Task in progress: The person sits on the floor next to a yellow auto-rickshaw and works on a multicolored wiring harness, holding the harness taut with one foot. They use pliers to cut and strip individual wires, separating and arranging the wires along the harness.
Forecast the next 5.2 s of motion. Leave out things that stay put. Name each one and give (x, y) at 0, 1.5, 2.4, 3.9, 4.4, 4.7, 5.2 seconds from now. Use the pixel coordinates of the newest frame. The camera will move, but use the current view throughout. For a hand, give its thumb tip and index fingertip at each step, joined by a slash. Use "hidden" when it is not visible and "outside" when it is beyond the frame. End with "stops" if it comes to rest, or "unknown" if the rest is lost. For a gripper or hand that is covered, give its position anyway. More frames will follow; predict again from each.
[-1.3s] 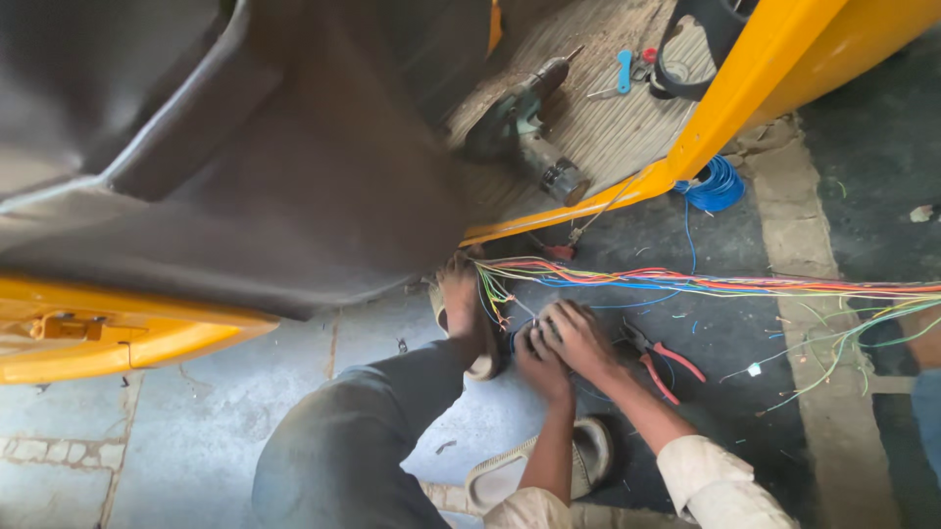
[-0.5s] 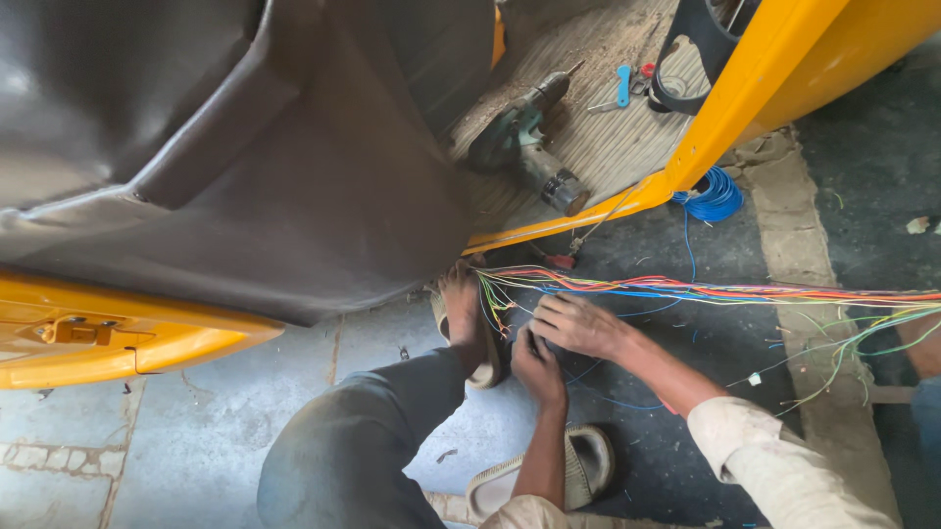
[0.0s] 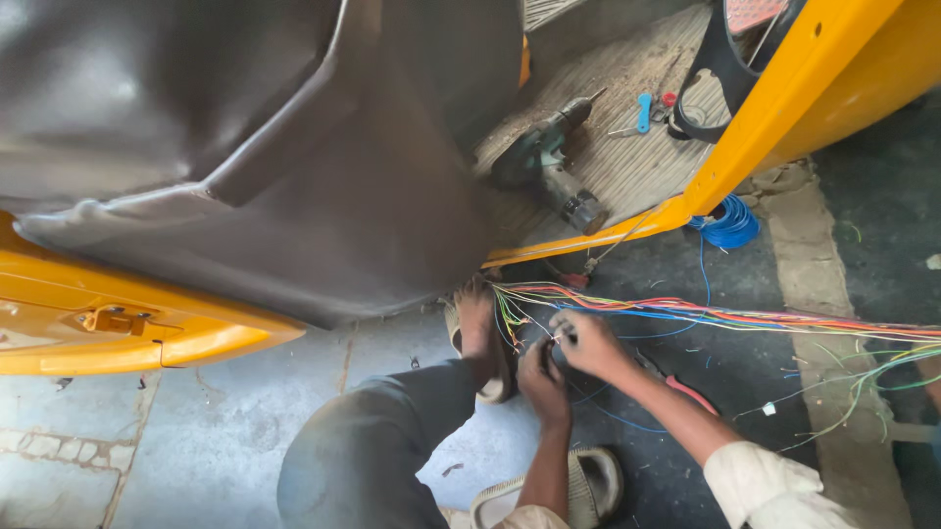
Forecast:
red-handled pliers: (673, 384) (673, 384) (667, 389) (600, 371) (603, 364) (607, 372) (668, 393)
multicolored wiring harness: (716, 316) (725, 325) stops
loose strand of blue wire: (647, 335) (649, 342) (614, 385) (613, 439) (601, 449) (610, 452) (620, 389)
left hand: (547, 349)/(547, 337) (552, 364)/(551, 340) (555, 357)/(557, 353) (556, 352)/(558, 347) (555, 355)/(556, 349) (560, 355)/(561, 350) (565, 340)/(572, 341)
right hand: (564, 344)/(557, 325) (579, 353)/(572, 339) (661, 415)/(691, 385) (603, 387)/(608, 374) (614, 391)/(609, 365) (610, 390)/(620, 375) (651, 400)/(661, 398)

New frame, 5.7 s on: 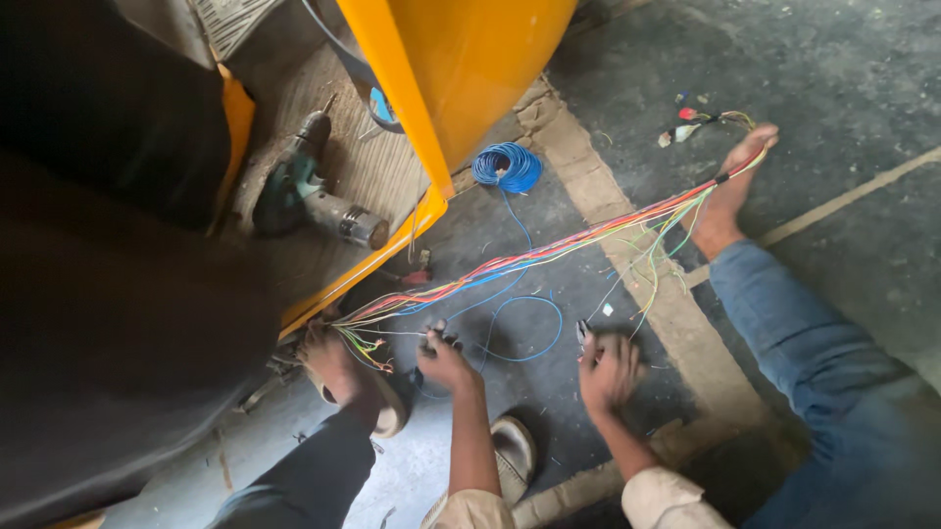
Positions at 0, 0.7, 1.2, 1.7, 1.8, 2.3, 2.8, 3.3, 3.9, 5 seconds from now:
red-handled pliers: (587, 341) (593, 349) (598, 356) (598, 356) (598, 356) (598, 356) (586, 360) (545, 331) (540, 315) (540, 318)
loose strand of blue wire: (523, 301) (451, 339) (444, 341) (443, 337) (443, 334) (445, 329) (445, 329) (440, 328) stops
left hand: (429, 332)/(433, 328) (491, 281)/(496, 283) (507, 287)/(509, 286) (516, 285)/(515, 281) (517, 282)/(515, 278) (517, 281)/(516, 281) (515, 275)/(519, 282) (515, 281)/(521, 288) (517, 291)/(521, 290) (518, 292)/(523, 299)
right hand: (589, 334)/(601, 334) (588, 255)/(584, 246) (541, 276)/(541, 269) (536, 277)/(539, 270) (536, 276)/(540, 269) (557, 299)/(563, 293) (572, 373)/(612, 360) (536, 336)/(535, 347) (532, 318)/(527, 329) (530, 321)/(525, 332)

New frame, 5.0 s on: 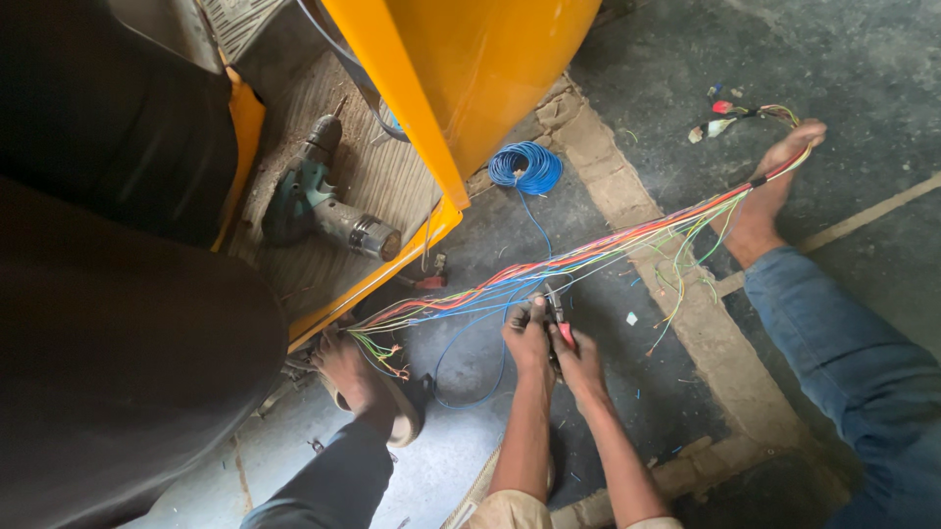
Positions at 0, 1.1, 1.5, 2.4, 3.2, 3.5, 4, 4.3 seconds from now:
red-handled pliers: (563, 329) (565, 330) (567, 348) (566, 354) (566, 379) (560, 364) (538, 384) (538, 384)
loose strand of blue wire: (454, 336) (456, 335) (510, 300) (529, 297) (523, 302) (523, 298) stops
left hand: (540, 298)/(545, 305) (540, 299)/(544, 301) (538, 305)/(542, 317) (539, 335)/(534, 326) (524, 344)/(522, 352) (543, 348)/(524, 344) (528, 329)/(525, 323) (535, 323)/(533, 312)
right hand: (553, 329)/(547, 340) (554, 327)/(551, 345) (560, 344)/(550, 348) (557, 357)/(557, 343) (549, 362)/(551, 377) (547, 358)/(545, 364) (586, 326)/(589, 311) (573, 299)/(568, 290)

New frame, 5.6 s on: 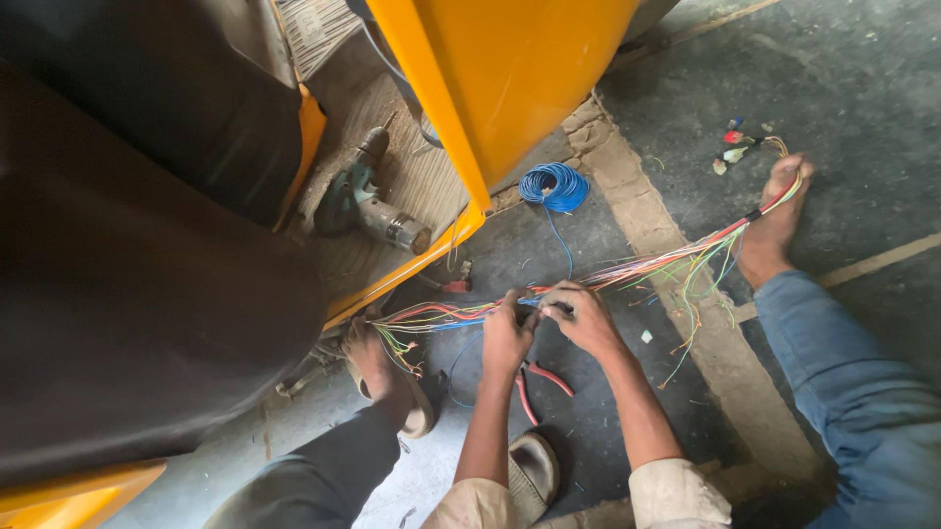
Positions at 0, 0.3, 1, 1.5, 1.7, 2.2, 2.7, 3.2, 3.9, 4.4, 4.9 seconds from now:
multicolored wiring harness: (581, 285) (589, 285) stops
loose strand of blue wire: (528, 303) (552, 305) (602, 309) stops
left hand: (542, 314)/(528, 295) (531, 316)/(549, 297) (537, 310)/(542, 295) (542, 300)/(543, 315) (544, 294)/(540, 302) (549, 316)/(547, 320) (558, 330)/(542, 315) (548, 311)/(553, 309) (549, 323)/(539, 320) (549, 322)/(540, 323) (543, 317)/(546, 326)
right hand: (547, 310)/(544, 306) (558, 308)/(551, 296) (550, 317)/(549, 302) (567, 315)/(563, 308) (554, 315)/(547, 300) (557, 307)/(553, 300) (556, 308)/(547, 300) stops

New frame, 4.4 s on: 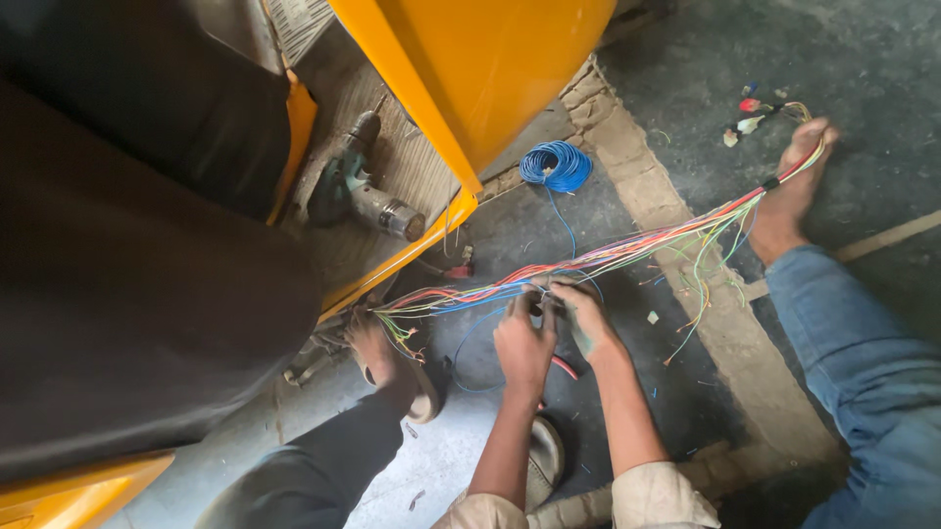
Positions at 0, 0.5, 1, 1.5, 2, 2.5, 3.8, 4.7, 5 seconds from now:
red-handled pliers: (559, 366) (559, 366) (557, 363) (556, 360) (529, 339) (537, 340) (541, 345) (618, 373) (606, 384)
loose strand of blue wire: (595, 287) (596, 290) (594, 292) (595, 290) (594, 290) (593, 290) (594, 292) (526, 303) (525, 303)
left hand: (545, 304)/(537, 306) (540, 299)/(544, 309) (539, 289)/(539, 299) (541, 298)/(550, 292) (534, 293)/(556, 285) (535, 293)/(555, 289) (534, 291)/(553, 287) (552, 299)/(560, 299) (552, 293)/(566, 297)
right hand: (557, 287)/(541, 282) (557, 289)/(542, 286) (814, 129)/(799, 122) (815, 138)/(797, 129) (821, 131)/(797, 124) (815, 135)/(794, 128) (573, 350)/(545, 351) (618, 366)/(609, 376) (622, 375)/(599, 386)

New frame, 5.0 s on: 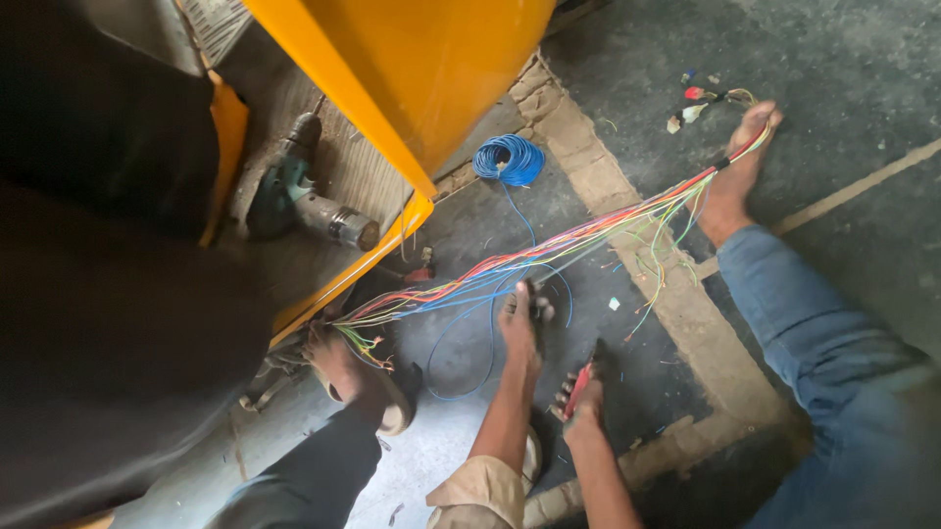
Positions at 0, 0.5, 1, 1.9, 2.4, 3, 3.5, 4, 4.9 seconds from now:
red-handled pliers: (584, 375) (588, 361) (579, 338) (559, 328) (548, 342) (547, 350) (551, 332) (520, 360) (520, 360)
multicolored wiring harness: (544, 253) (548, 249) (548, 249) (548, 249) (548, 249) (548, 249) (548, 249) (509, 264) (490, 271)
loose strand of blue wire: (494, 300) (486, 302) (484, 319) (470, 339) (443, 327) (446, 325) (451, 313) (449, 312) (462, 303)
left hand: (520, 287)/(534, 289) (572, 312)/(574, 305) (565, 312)/(565, 306) (539, 314)/(538, 309) (517, 331)/(520, 335) (517, 333)/(522, 340) (484, 343)/(476, 356) (368, 411)/(364, 411) (364, 350)/(366, 341)
right hand: (595, 361)/(573, 375) (575, 364)/(573, 367) (569, 347)/(586, 337) (550, 340)/(560, 327) (546, 355)/(543, 351) (550, 351)/(540, 360) (538, 341)/(546, 342) (360, 376)/(365, 372) (368, 308)/(372, 305)

